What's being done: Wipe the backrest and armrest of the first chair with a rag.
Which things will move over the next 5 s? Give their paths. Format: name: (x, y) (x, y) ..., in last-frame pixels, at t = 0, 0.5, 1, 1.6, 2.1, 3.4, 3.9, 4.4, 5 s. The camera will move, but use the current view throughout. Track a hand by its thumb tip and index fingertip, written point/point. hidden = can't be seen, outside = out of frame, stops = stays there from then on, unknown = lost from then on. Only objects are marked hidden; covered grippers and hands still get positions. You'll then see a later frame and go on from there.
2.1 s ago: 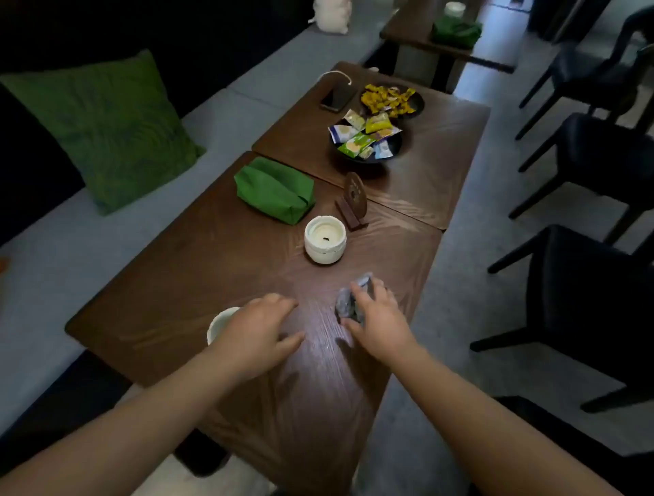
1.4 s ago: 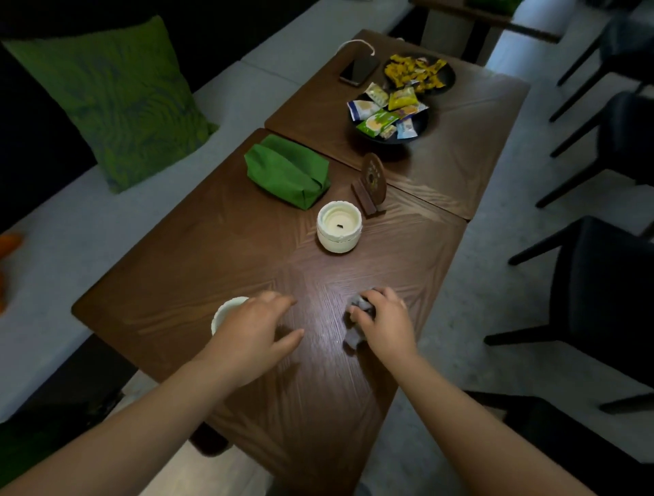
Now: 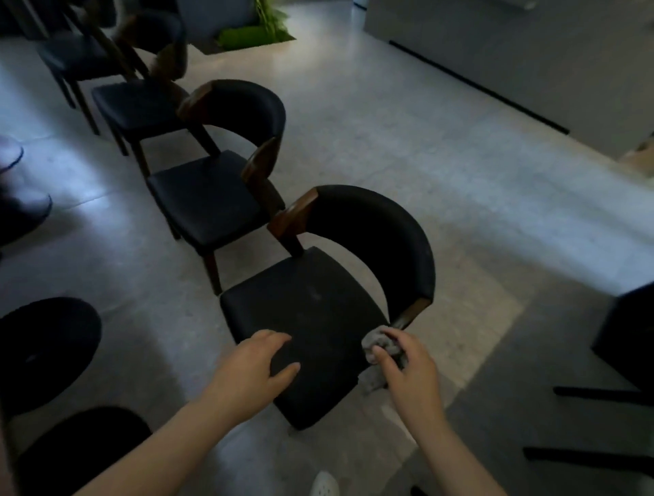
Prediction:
gray rag: (378, 354) (411, 339) (414, 309) (372, 339) (389, 314) (371, 285) (381, 289) (430, 289) (403, 289)
left hand: (303, 358)/(296, 327) (335, 324)/(332, 302) (344, 320)/(339, 306) (319, 337)/(315, 327) (302, 342)/(298, 334) (365, 273)/(367, 272) (383, 282)/(380, 276) (441, 291)/(429, 279) (406, 279)/(397, 278)
right hand: (375, 349)/(379, 329) (409, 330)/(419, 313) (412, 308)/(423, 291) (364, 360)/(366, 338) (383, 313)/(385, 308) (380, 278)/(379, 278) (437, 309)/(434, 304) (453, 334)/(450, 330) (446, 313)/(445, 309)

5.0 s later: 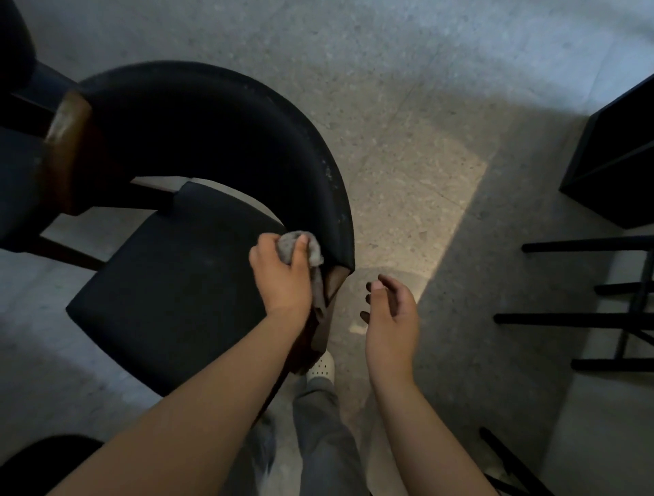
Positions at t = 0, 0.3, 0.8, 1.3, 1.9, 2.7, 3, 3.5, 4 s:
gray rag: (304, 256) (317, 257) (305, 269) (304, 240) (297, 230) (294, 259) (296, 246) (295, 236) (294, 226)
left hand: (303, 236)/(290, 238) (314, 247)/(312, 238) (307, 260)/(305, 261) (316, 233)/(306, 220) (299, 210)/(289, 210) (297, 251)/(299, 253) (290, 240)/(293, 237) (293, 231)/(290, 219) (301, 224)/(286, 205)
right hand: (379, 283)/(379, 271) (356, 263)/(356, 251) (357, 268)/(356, 255) (359, 267)/(355, 257) (384, 266)/(390, 248) (360, 257)/(358, 244) stops

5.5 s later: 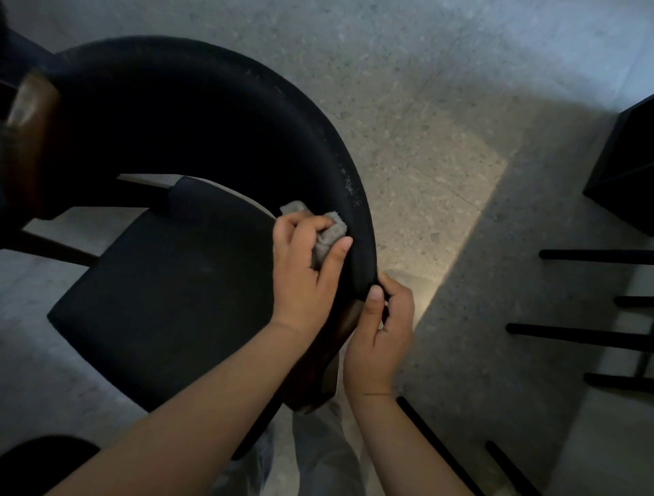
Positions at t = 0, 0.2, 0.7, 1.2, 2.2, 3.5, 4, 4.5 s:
gray rag: (322, 231) (312, 233) (350, 233) (301, 246) (307, 218) (296, 227) (303, 221) (300, 232)
left hand: (346, 238)/(333, 225) (324, 235)/(321, 233) (374, 243)/(365, 230) (304, 233)/(303, 233) (311, 207)/(311, 202) (304, 216)/(301, 224) (292, 201)/(296, 201) (303, 231)/(300, 217)
right hand: (381, 289)/(379, 269) (383, 288)/(379, 269) (386, 286)/(377, 269) (384, 252)/(381, 239) (384, 255)/(377, 242) stops

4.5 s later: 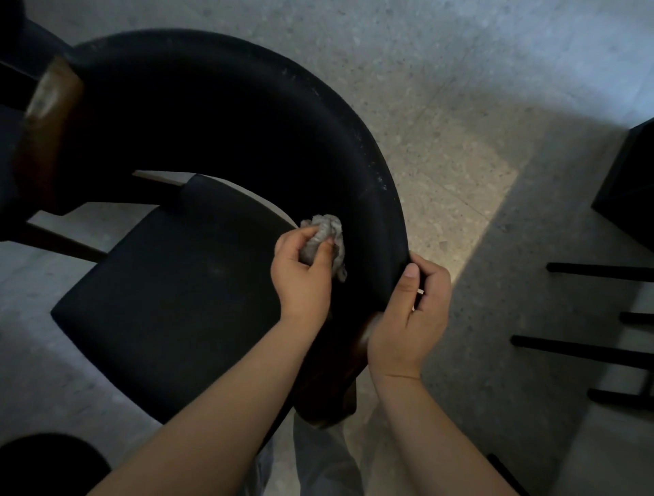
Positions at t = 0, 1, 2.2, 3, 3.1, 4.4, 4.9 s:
gray rag: (325, 241) (347, 191) (352, 206) (350, 195) (375, 182) (306, 231) (299, 204)
left hand: (327, 240)/(327, 225) (356, 181)/(340, 184) (359, 199)/(353, 203) (350, 186)/(345, 187) (390, 184)/(371, 176) (307, 227)/(314, 241) (303, 192)/(304, 208)
right hand: (415, 270)/(407, 257) (415, 271)/(406, 257) (416, 271)/(407, 256) (417, 270)/(407, 258) (416, 270)/(406, 258) (416, 272)/(410, 258) (428, 224)/(422, 212)

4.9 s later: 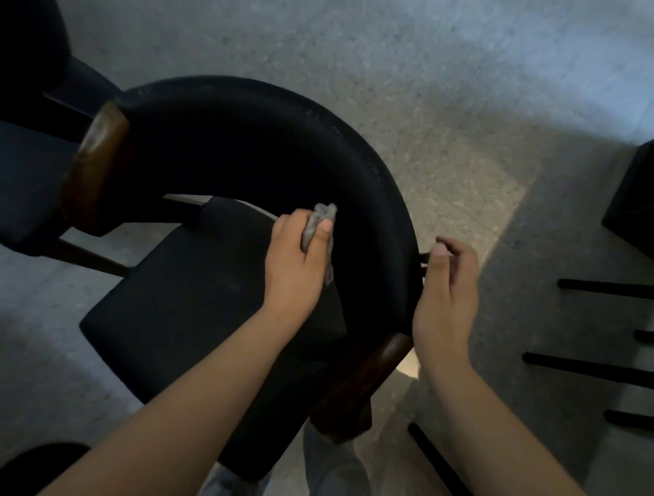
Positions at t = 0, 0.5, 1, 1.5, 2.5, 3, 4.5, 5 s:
gray rag: (321, 230) (389, 202) (362, 176) (333, 198) (311, 251) (380, 182) (295, 259) (306, 187)
left hand: (324, 219)/(325, 233) (415, 206)/(395, 196) (374, 168)/(360, 179) (334, 191)/(333, 199) (310, 240)/(313, 254) (405, 192)/(383, 181) (292, 248)/(296, 263) (303, 177)/(295, 175)
right hand: (440, 250)/(434, 238) (432, 243)/(424, 234) (430, 243)/(422, 234) (431, 245)/(421, 235) (434, 245)/(422, 237) (431, 245)/(418, 237) (434, 245)/(417, 238) (422, 216)/(413, 218)

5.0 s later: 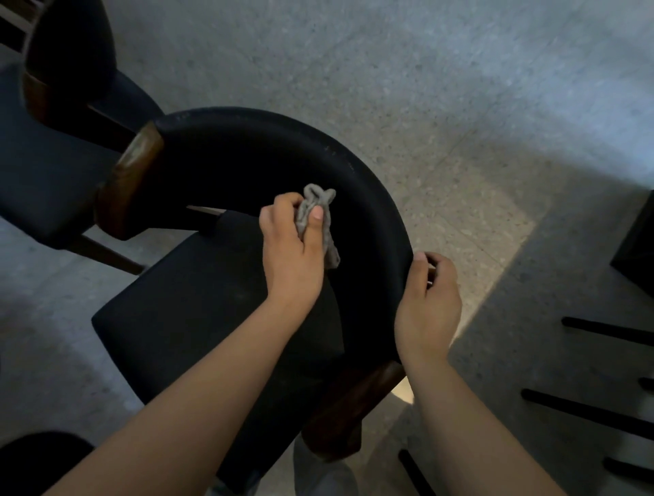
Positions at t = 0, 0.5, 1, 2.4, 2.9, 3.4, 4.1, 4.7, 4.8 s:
gray rag: (318, 217) (366, 192) (350, 174) (301, 232) (319, 185) (342, 158) (299, 185) (308, 205) (309, 210)
left hand: (316, 207)/(308, 205) (395, 197)/(376, 189) (359, 166)/(342, 176) (299, 224)/(306, 238) (315, 168)/(316, 174) (365, 158)/(348, 152) (299, 179)/(297, 185) (323, 214)/(310, 208) (315, 214)/(308, 214)
right hand: (423, 253)/(415, 252) (422, 239)/(409, 245) (421, 240)/(408, 247) (422, 239)/(408, 246) (415, 229)/(401, 229) (402, 207)/(393, 210) stops

